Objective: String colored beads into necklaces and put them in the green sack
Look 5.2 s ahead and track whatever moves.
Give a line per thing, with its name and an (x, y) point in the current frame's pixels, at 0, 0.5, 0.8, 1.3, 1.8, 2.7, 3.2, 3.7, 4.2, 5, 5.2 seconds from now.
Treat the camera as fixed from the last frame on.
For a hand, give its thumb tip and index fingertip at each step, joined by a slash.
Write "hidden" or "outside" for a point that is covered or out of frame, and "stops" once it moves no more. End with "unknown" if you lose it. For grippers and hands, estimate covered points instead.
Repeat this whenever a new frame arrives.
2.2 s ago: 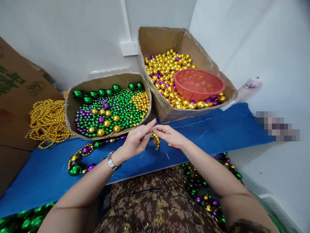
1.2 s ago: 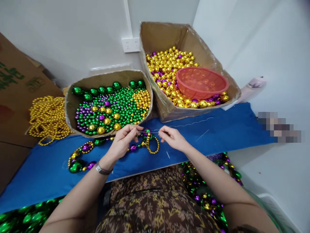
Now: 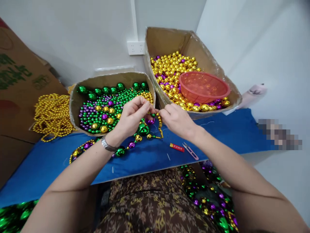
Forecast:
green, purple and gold bead necklace: (124, 145) (123, 130) (122, 134) (127, 148) (127, 146) (125, 148) (122, 149) stops
left hand: (153, 103)/(149, 110) (110, 7)/(106, 29) (108, 32)/(104, 56) (151, 118)/(149, 123) (146, 112)/(145, 114) (155, 124)/(150, 128) (154, 128)/(151, 134) (152, 130)/(149, 134) (151, 132)/(150, 128) (149, 133)/(149, 137) (148, 135)/(152, 137)
right hand: (161, 114)/(161, 117) (152, 14)/(174, 59) (145, 67)/(163, 78) (153, 123)/(161, 123) (160, 126)/(160, 128) (159, 129)/(155, 128) (158, 137)/(153, 132) (162, 126)/(162, 128) (160, 127)/(160, 130) (154, 135)/(152, 136) (155, 133)/(154, 137)

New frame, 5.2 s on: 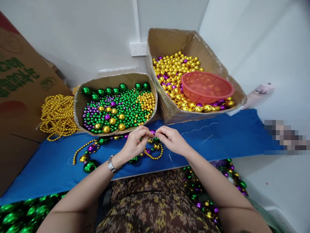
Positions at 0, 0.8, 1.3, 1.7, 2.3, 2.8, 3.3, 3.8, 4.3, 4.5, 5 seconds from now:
left hand: (150, 135)/(154, 138) (140, 123)/(139, 129) (142, 125)/(145, 130) (155, 132)/(156, 135) (150, 128)/(152, 131) (152, 131)/(153, 135) (149, 129)/(151, 131) (143, 126)/(141, 133) (146, 131)/(146, 136) (151, 129)/(152, 133) (160, 140)/(157, 129)
right hand: (156, 134)/(155, 137) (169, 126)/(168, 132) (167, 133)/(166, 137) (154, 127)/(151, 128) (154, 135)/(152, 136) (149, 135)/(147, 136) (154, 136)/(155, 139) (172, 124)/(172, 131) (159, 134)/(160, 134) (153, 135)/(153, 137) (157, 112)/(156, 118)

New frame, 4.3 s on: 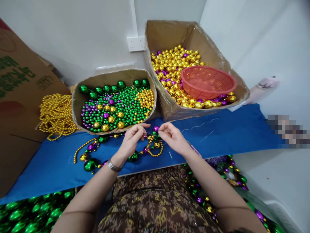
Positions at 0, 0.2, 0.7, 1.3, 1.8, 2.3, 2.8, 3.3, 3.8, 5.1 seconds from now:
pink thread snips: (195, 150) (195, 150) (193, 148) (191, 146) (170, 140) (159, 138) (186, 137) (188, 139) stops
red lighter with yellow tip: (180, 145) (180, 145) (180, 145) (180, 145) (180, 145) (180, 145) (180, 145) (170, 139) (161, 137) (166, 143)
left hand: (145, 129)/(145, 135) (149, 127)/(151, 131) (159, 138)/(156, 127) (141, 127)/(140, 120) (156, 144)/(157, 130) (156, 144)/(158, 130) (150, 138)/(151, 123) (157, 144)/(159, 126) (157, 144)/(159, 126) (159, 138)/(161, 129)
right hand: (158, 132)/(159, 132) (152, 133)/(152, 136) (155, 109)/(154, 116) (191, 147)/(191, 143) (170, 141)/(165, 139) (160, 139)/(157, 140) (182, 139)/(182, 135) (167, 140)/(165, 138) (160, 133)/(162, 141) (164, 143)/(159, 139)

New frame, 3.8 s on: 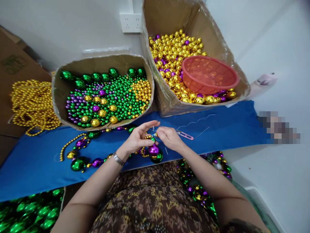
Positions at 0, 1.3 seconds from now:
red lighter with yellow tip: (159, 135) (163, 141)
left hand: (155, 143)/(156, 122) (156, 135)/(158, 126)
right hand: (157, 130)/(159, 138) (161, 141)/(156, 136)

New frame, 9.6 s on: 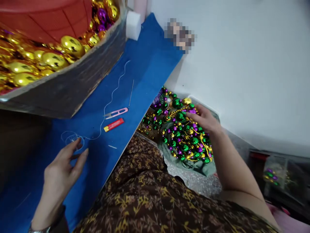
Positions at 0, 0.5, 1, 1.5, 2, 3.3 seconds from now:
green, purple and gold bead necklace: (188, 116) (251, 130) (205, 138) (202, 138) hidden hidden
green woven sack: (188, 141) (188, 141) (188, 141) (188, 141) (188, 141) (197, 138)
right hand: (187, 113)/(188, 110) (289, 128)/(277, 122) (207, 140)/(211, 135) (207, 142)/(211, 138) (157, 138)/(158, 135) (165, 139)/(166, 137)

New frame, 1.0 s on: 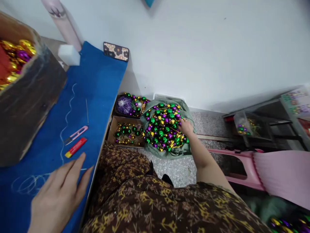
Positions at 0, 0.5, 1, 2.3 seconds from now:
left hand: (92, 171)/(86, 153) (107, 162)/(108, 146) (108, 165)/(111, 150) (122, 162)/(124, 150)
right hand: (179, 125)/(180, 120) (180, 127)/(183, 122) (138, 144)/(139, 140) (146, 142)/(147, 139)

